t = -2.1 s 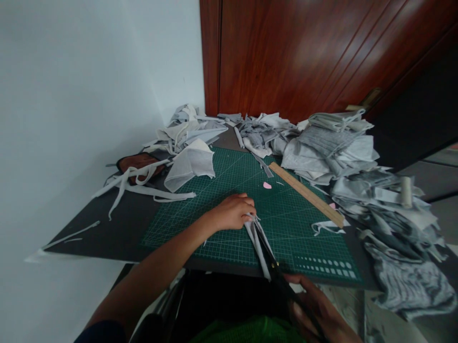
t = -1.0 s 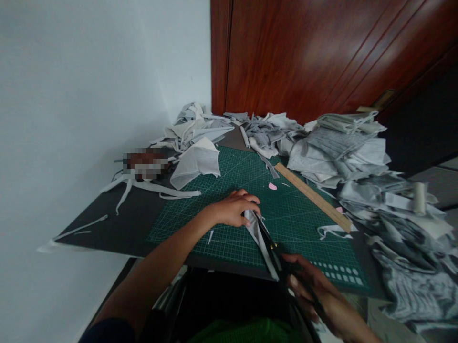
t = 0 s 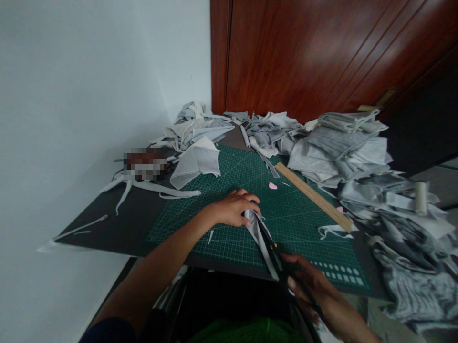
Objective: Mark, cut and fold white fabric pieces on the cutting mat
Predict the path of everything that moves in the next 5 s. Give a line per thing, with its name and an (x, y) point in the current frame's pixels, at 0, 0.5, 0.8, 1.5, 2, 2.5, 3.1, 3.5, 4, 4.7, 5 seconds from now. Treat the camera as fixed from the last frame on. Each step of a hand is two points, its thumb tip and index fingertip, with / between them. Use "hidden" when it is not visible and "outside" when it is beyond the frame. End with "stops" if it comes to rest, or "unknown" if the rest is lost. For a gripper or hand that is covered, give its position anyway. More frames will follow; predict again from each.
black tailor's scissors: (278, 253) (277, 254) (277, 254) (276, 251) (274, 246) (274, 246) (272, 245) (271, 242) stops
left hand: (247, 225)/(259, 218) (247, 225)/(259, 219) (248, 225)/(259, 218) (247, 226)/(259, 218) (248, 225)/(259, 219) (247, 226)/(259, 218) (247, 226)/(260, 214) (247, 225)/(260, 214) (247, 225)/(263, 209) (247, 225)/(261, 205) (246, 225)/(260, 205)
right hand: (288, 274)/(282, 260) (287, 276)/(281, 261) (288, 277)/(280, 262) (287, 268)/(280, 256) (284, 264)/(278, 252) (283, 265)/(277, 252) (284, 261)/(277, 252) (282, 255)/(274, 246) (284, 251)/(276, 245) (282, 255)/(275, 245) (282, 256)/(276, 245)

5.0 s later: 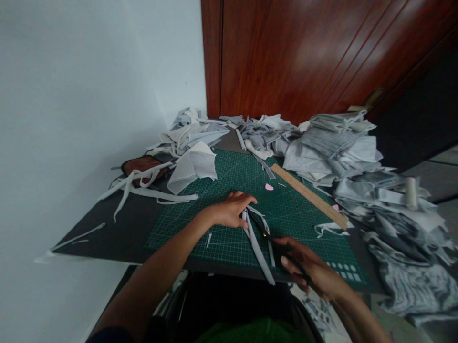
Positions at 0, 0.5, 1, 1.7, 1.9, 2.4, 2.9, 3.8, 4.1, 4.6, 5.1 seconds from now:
black tailor's scissors: (270, 240) (270, 241) (272, 238) (271, 239) (275, 240) (274, 240) (274, 241) (278, 276) (284, 273) (294, 255) (300, 232)
folded white fabric piece: (255, 244) (254, 245) (254, 243) (254, 244) (254, 244) (254, 245) (254, 245) (258, 229) (258, 223) (256, 219) (262, 220)
left hand: (245, 227)/(257, 207) (245, 228)/(247, 204) (249, 225)/(246, 212) (246, 217)/(244, 215) (246, 216)/(245, 215) (246, 216)/(244, 216) (245, 216)/(245, 215) (249, 215)/(237, 209) (253, 227)/(238, 211) (248, 214)/(255, 213) (244, 222)/(261, 225)
right hand: (280, 256)/(274, 246) (278, 256)/(272, 248) (283, 250)/(276, 243) (278, 254)/(273, 245) (284, 256)/(278, 245) (283, 254)/(277, 245) (282, 257)/(276, 248) (292, 310)/(284, 293) (308, 306)/(292, 286) (299, 280)/(297, 266) (296, 241)/(302, 230)

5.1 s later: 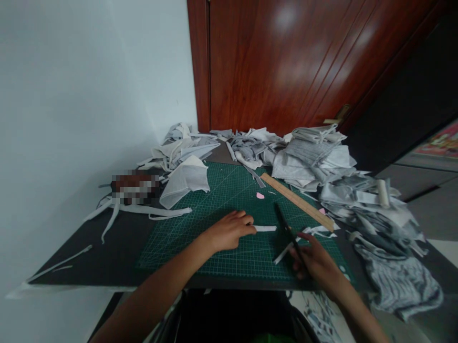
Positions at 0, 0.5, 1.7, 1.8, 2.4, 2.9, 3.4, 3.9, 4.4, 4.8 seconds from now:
black tailor's scissors: (292, 238) (273, 223) (309, 239) (316, 244) (293, 227) stops
folded white fabric piece: (256, 229) (248, 236) (253, 234) (254, 235) (253, 235) (253, 232) (251, 237) (254, 236) stops
narrow white fabric offcut: (288, 248) (288, 248) (318, 235) (317, 248) stops
left hand: (239, 232)/(255, 235) (248, 242)/(252, 230) (251, 242)/(253, 244) (251, 243)/(253, 245) (256, 243)/(254, 244) (250, 238)/(256, 231) (253, 240)/(250, 244) (254, 242)/(261, 245) (253, 242)/(265, 241) (265, 250)/(266, 248)
right hand: (289, 247)/(295, 236) (272, 240)/(277, 227) (314, 251)/(320, 243) (322, 259)/(326, 247) (282, 256)/(279, 248) (256, 266)/(254, 246) (264, 253)/(251, 243) (274, 250)/(260, 244) (271, 253)/(267, 245) (272, 254)/(266, 245)

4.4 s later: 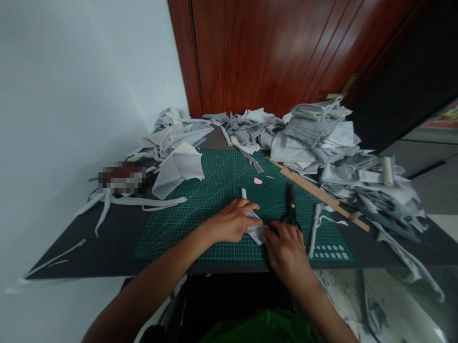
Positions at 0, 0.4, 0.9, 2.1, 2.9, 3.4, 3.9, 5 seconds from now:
black tailor's scissors: (293, 212) (293, 212) (292, 211) (300, 268) (288, 273) (280, 277) (279, 274) hidden
folded white fabric piece: (252, 219) (253, 221) (254, 220) (245, 212) (245, 212) (245, 213) (246, 215) (246, 217)
left hand: (250, 228)/(262, 226) (262, 235)/(263, 232) (253, 234)/(265, 238) (254, 227)/(258, 229) (255, 230)/(261, 233) (253, 234)/(261, 232) (253, 235)/(260, 231) (253, 236)/(258, 228)
right hand: (268, 237)/(264, 229) (269, 238)/(263, 229) (279, 242)/(270, 230) (319, 298)/(298, 280) unknown

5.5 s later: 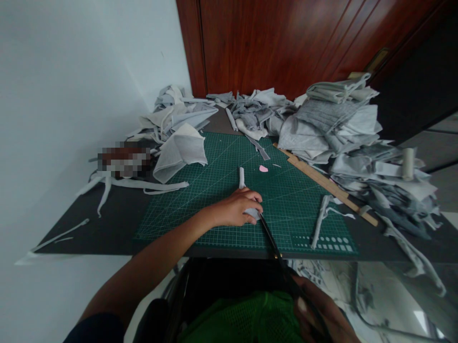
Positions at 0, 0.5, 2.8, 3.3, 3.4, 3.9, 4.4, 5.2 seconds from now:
black tailor's scissors: (282, 263) (283, 263) (276, 254) (277, 255) (276, 255) (277, 255) (275, 250) (274, 250)
left hand: (255, 224)/(261, 217) (254, 224)/(261, 217) (253, 225)/(260, 210) (253, 226)/(260, 209) (253, 226)/(260, 209) (254, 225)/(260, 210) (254, 225)/(256, 203) (254, 225)/(255, 208)
right hand: (296, 296)/(282, 279) (297, 298)/(285, 282) (288, 279)/(280, 268) (288, 281)/(282, 268) (286, 282)/(281, 269) (289, 281)/(281, 270) (288, 273)/(278, 264) (288, 274)/(278, 264)

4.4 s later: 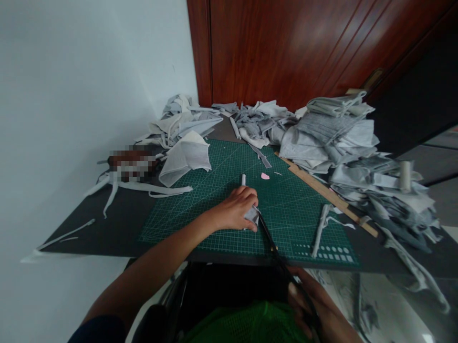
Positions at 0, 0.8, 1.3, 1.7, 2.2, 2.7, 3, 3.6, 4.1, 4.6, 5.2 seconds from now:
black tailor's scissors: (276, 257) (275, 257) (274, 258) (275, 259) (273, 259) (273, 254) (273, 253) (271, 252) (272, 246) stops
right hand: (290, 280)/(280, 272) (290, 282)/(279, 272) (288, 283)/(278, 273) (286, 286)/(278, 272) (284, 286)/(274, 275) (284, 276)/(277, 267) (282, 275)/(275, 267) (282, 274)/(273, 266) (283, 265)/(277, 263) (278, 264)/(272, 261) (279, 265)/(271, 262)

